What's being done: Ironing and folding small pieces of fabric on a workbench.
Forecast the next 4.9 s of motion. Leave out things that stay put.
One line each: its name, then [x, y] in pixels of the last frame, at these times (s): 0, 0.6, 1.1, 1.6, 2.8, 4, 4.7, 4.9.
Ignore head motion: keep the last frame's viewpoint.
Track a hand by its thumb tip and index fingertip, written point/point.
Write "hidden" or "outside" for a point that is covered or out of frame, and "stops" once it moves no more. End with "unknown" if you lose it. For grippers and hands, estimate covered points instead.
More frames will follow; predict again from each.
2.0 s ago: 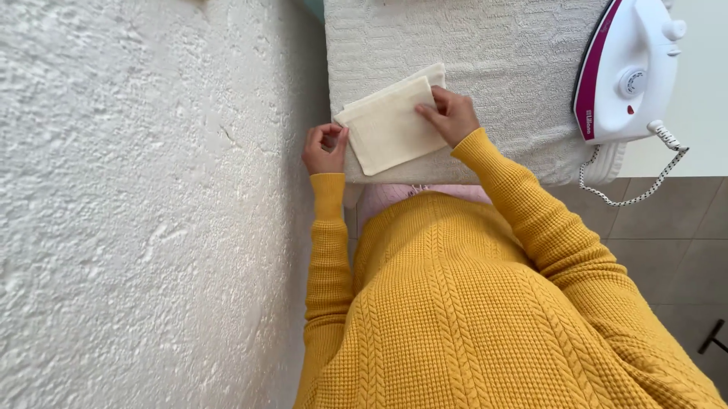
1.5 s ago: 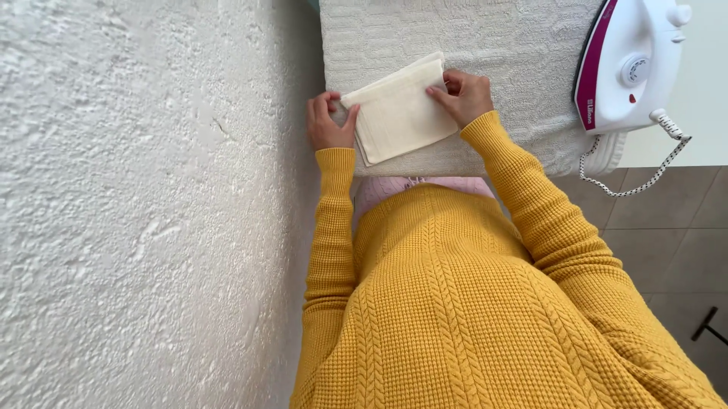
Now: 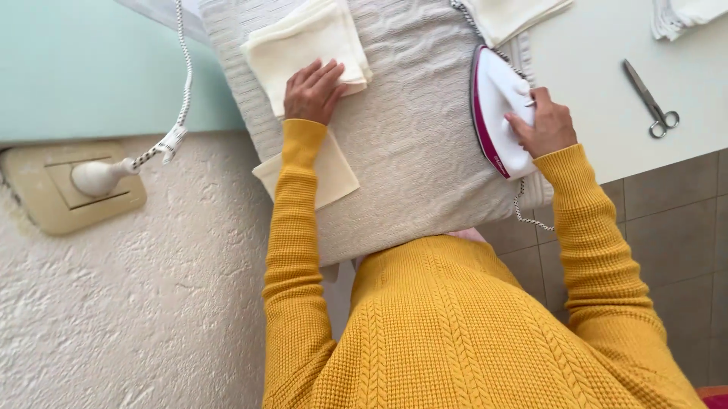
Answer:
white and magenta iron: [504, 111] [483, 93] [480, 95] [446, 161] [389, 153] [391, 158] [402, 166] [396, 158]
cream fabric rectangle: [305, 51] [308, 63] [400, 153] [401, 186] [388, 188] stops
left hand: [345, 85]/[340, 67] [340, 82]/[342, 70] [427, 165]/[425, 147] [383, 194]/[378, 178] [360, 198]/[342, 175] [365, 198]/[348, 175] stops
right hand: [509, 116]/[532, 100] [499, 101]/[504, 76] [490, 103]/[514, 80] [445, 184]/[464, 170] [379, 167]/[403, 161] [379, 174]/[403, 168] [388, 181]/[411, 171] [382, 170]/[408, 161]

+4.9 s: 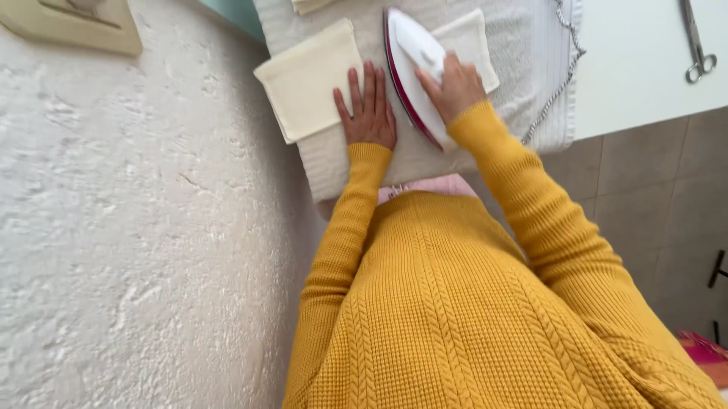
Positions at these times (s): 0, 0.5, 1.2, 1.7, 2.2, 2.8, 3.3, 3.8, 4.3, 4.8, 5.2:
white and magenta iron: [419, 75] [419, 62] [430, 78] [441, 66] [446, 54] [455, 64] [454, 48] [503, 32] [473, 56] [476, 44] [481, 49]
left hand: [388, 104]/[377, 69] [389, 102]/[378, 67] [401, 88]/[388, 54] [401, 91]/[389, 56] [400, 92]/[390, 56] [400, 90]/[388, 55] [400, 90]/[388, 55] [401, 91]/[387, 55] [434, 81]/[425, 41] stops
right hand: [416, 70]/[445, 64] [420, 66]/[447, 58] [430, 66]/[454, 62] [438, 53]/[466, 48] [446, 44]/[470, 49] [453, 45]/[475, 46] [455, 35]/[483, 38] [501, 5]/[520, 13] [475, 42]/[499, 46] [480, 31]/[504, 37] [482, 39]/[505, 41]

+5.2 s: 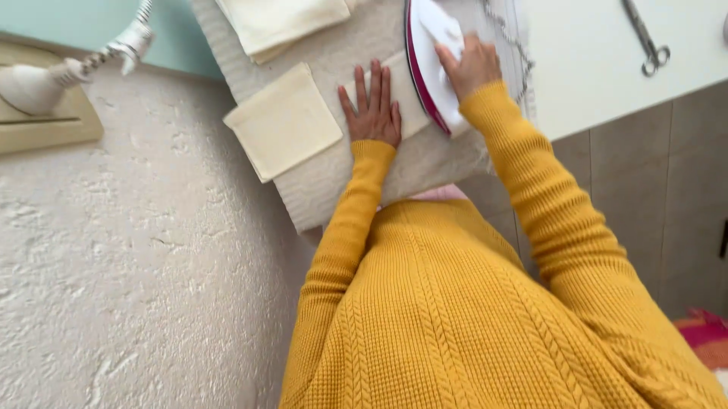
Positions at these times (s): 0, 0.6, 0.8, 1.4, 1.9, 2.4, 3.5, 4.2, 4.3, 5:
white and magenta iron: [438, 61] [424, 88] [376, 115] [380, 119] [362, 97] [380, 111] [384, 86] [394, 92] [396, 96] [395, 78]
left hand: [394, 100]/[381, 64] [339, 128]/[316, 100] [335, 130]/[313, 103] [335, 125]/[312, 99] [334, 126]/[312, 99] [348, 123]/[321, 96] [353, 123]/[331, 99] [366, 112]/[347, 80] stops
right hand: [436, 53]/[461, 50] [425, 92]/[447, 84] [377, 118]/[397, 109] [381, 121]/[401, 114] [363, 95]/[387, 89] [383, 111]/[403, 101] [381, 77]/[405, 74] [393, 86]/[418, 81] [395, 88]/[421, 81] [393, 64]/[423, 55]

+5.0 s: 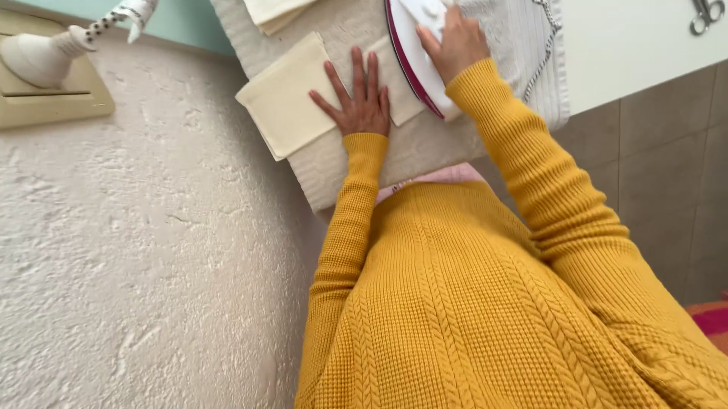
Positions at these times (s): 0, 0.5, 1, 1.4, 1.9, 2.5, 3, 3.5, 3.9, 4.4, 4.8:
white and magenta iron: [421, 45] [430, 60] [431, 47] [439, 48] [444, 45] [453, 42] [469, 31] [389, 64] [390, 70] [394, 66] [402, 64]
left hand: [387, 86]/[372, 52] [386, 84]/[371, 51] [384, 83]/[370, 50] [383, 78]/[367, 45] [382, 81]/[368, 49] [384, 81]/[369, 49] [383, 85]/[368, 52] [360, 93]/[347, 62] [360, 92]/[354, 64] stops
right hand: [419, 30]/[451, 20] [431, 52]/[455, 45] [433, 38]/[460, 28] [438, 36]/[464, 28] [442, 30]/[468, 26] [455, 28]/[477, 24] outside [389, 64]/[417, 53] [390, 71]/[419, 59] [392, 68]/[420, 59] [401, 63]/[432, 55]

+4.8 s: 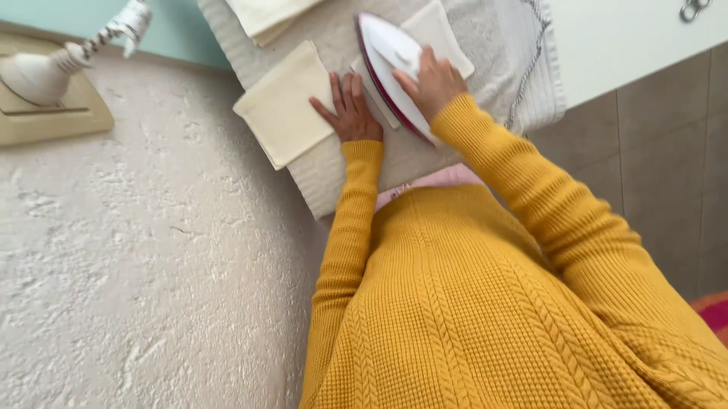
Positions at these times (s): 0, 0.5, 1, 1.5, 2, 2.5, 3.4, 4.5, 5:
white and magenta iron: [397, 75] [403, 54] [466, 38] [508, 8] [508, 8] [500, 22] [385, 84] [403, 69] [467, 38]
cream fabric rectangle: [415, 62] [415, 62] [415, 62] [416, 75] [392, 27] [405, 65] stops
left hand: [357, 104]/[355, 77] [354, 109]/[360, 73] [360, 94]/[353, 70] [372, 79]/[363, 71] [382, 97]/[378, 86] [366, 111]/[369, 95] [368, 116]/[344, 88] [365, 120]/[359, 89] [367, 116]/[357, 87]
right hand: [396, 73]/[426, 64] [403, 50]/[434, 39] [467, 26]/[498, 20] [409, 45]/[389, 20] [431, 46]/[439, 46] [502, 25]/[515, 27] [390, 91]/[418, 81] [406, 69]/[436, 60] [471, 29]/[502, 28]

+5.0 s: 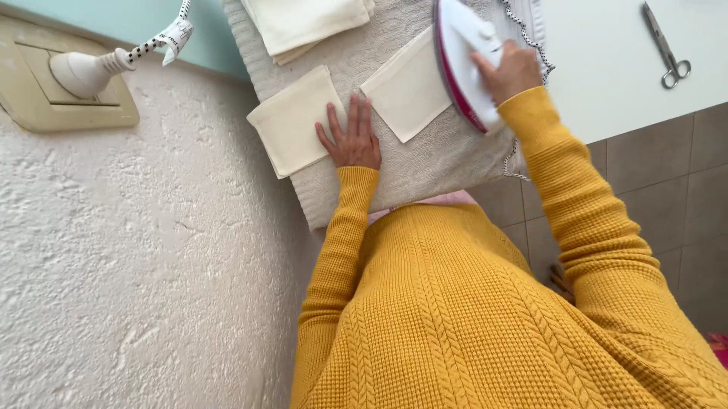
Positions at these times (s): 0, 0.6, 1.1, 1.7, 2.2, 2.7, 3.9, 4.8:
white and magenta iron: [469, 64] [510, 52] stops
small stack of cream cloths: [300, 120] [300, 120] [300, 120] [308, 120] [379, 132] [378, 133] [379, 132] [332, 126]
cream fabric rectangle: [414, 83] [425, 100] [296, 123] [306, 124] [377, 135] [377, 139] [379, 137] [333, 130]
left hand: [370, 126]/[364, 98] [401, 95]/[394, 91] [269, 125]/[241, 119] [287, 127]/[275, 126] [353, 138]/[335, 133] [342, 140]/[337, 145] [346, 139]/[328, 129] [305, 123]/[286, 119]
right hand: [472, 57]/[499, 60] [434, 74]/[414, 48] [329, 101]/[334, 91] [324, 105]/[331, 65] [406, 108]/[402, 72] [401, 109]/[403, 89] [401, 106]/[405, 92] [361, 104]/[370, 88]

